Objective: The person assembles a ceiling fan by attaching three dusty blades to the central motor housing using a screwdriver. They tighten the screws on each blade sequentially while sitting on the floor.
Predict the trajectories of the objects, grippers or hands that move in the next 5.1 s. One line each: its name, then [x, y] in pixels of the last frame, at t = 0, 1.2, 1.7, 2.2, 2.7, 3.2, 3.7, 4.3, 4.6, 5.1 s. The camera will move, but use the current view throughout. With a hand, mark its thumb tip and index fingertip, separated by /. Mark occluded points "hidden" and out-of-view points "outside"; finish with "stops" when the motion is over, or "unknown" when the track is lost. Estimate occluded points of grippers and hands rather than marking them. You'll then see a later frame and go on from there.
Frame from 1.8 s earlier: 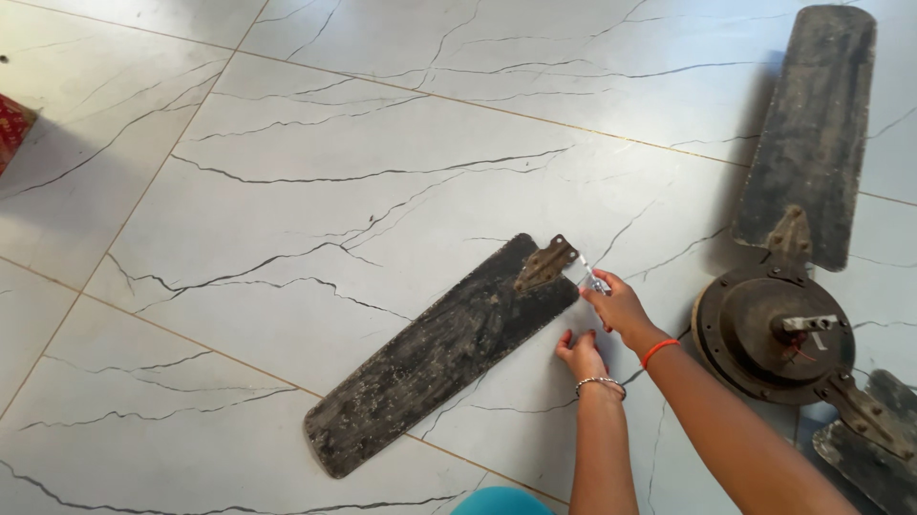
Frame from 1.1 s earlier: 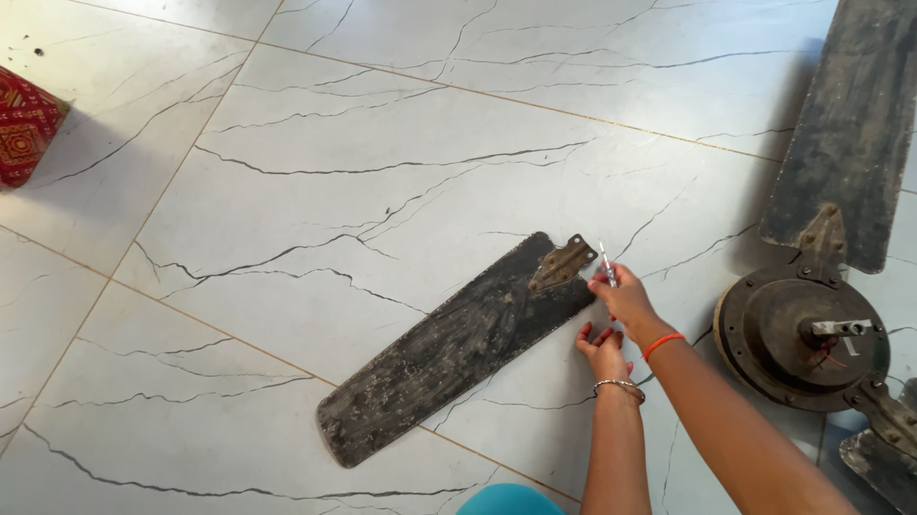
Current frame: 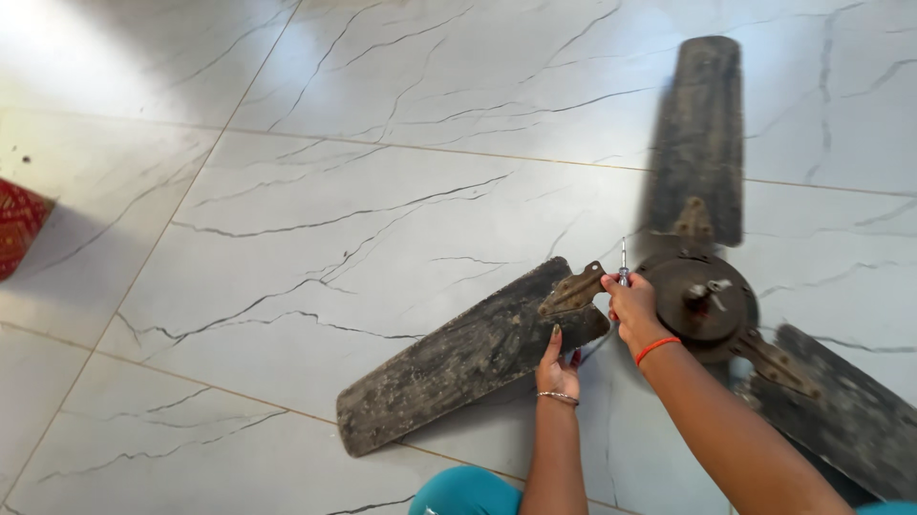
dusty dark fan blade with metal bracket: [470, 358] [465, 348] [443, 340] [450, 340] [455, 338] [456, 340] [462, 341] stops
small screwdriver: [625, 270] [655, 325] [662, 338] [664, 371] [664, 376] [661, 335] [639, 277] stops
left hand: [555, 333]/[558, 326] [592, 352]/[590, 351] [576, 353]/[566, 350] [576, 354]/[566, 358] [578, 356]/[571, 356] [579, 357]/[572, 358] stops
right hand: [602, 276]/[607, 280] [632, 342]/[638, 336] [652, 348]/[658, 359] [667, 383]/[674, 381] [664, 385]/[673, 379] [657, 351]/[665, 339] [637, 292]/[639, 285] stops

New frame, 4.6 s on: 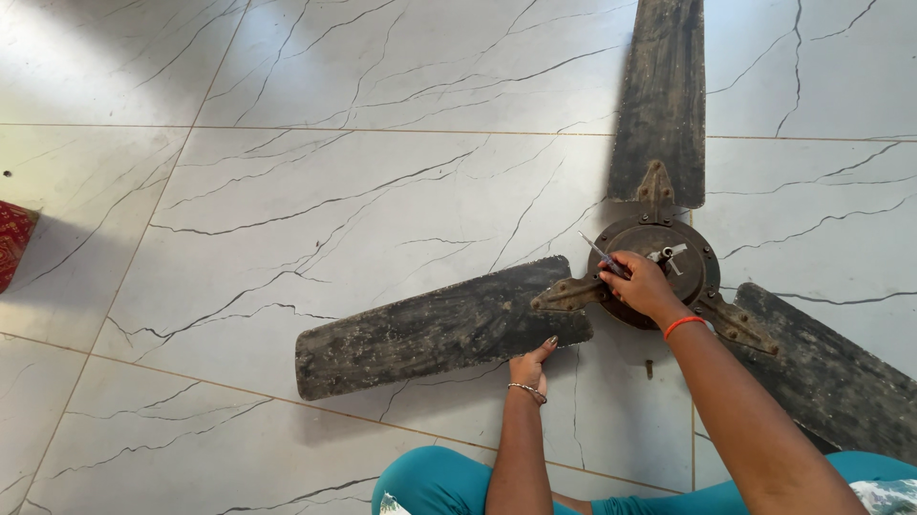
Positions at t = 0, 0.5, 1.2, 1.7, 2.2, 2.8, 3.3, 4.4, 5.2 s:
right hand: [601, 276]/[603, 270] [600, 273]/[605, 269] [600, 273]/[603, 268] [598, 276]/[601, 270] [597, 275]/[599, 269] [592, 275]/[597, 265] [594, 279]/[605, 275] [587, 275]/[603, 269] [629, 274]/[629, 264]

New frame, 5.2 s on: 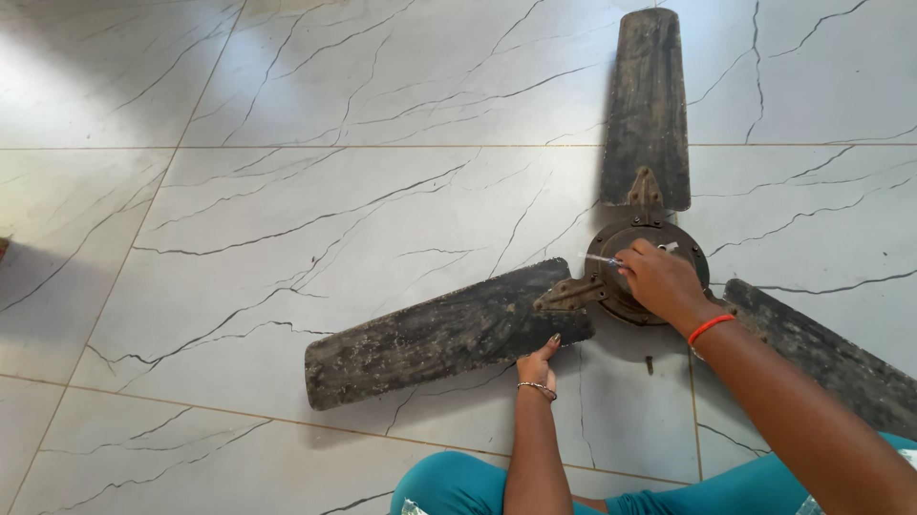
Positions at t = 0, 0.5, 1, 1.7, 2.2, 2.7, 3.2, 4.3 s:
right hand: [623, 271]/[622, 261] [634, 274]/[632, 275] [622, 267]/[616, 265] [620, 255]/[610, 250] [610, 264]/[600, 255] [607, 257]/[605, 254] [603, 258]/[599, 256] [608, 258]/[607, 255]

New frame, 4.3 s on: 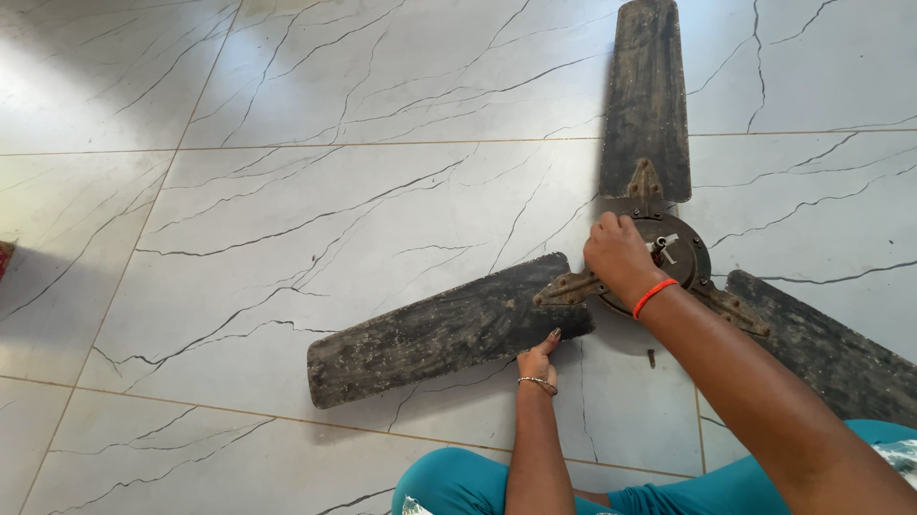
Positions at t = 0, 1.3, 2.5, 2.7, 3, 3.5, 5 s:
dusty dark fan blade with metal bracket: [449, 330] [450, 328] [450, 327] [449, 325] [447, 327] [446, 324] [459, 313]
left hand: [557, 334]/[552, 332] [559, 332]/[555, 332] [558, 332]/[554, 331] [558, 331]/[554, 331] [556, 330]/[552, 330] [554, 330]/[549, 332] [560, 314]/[552, 317]

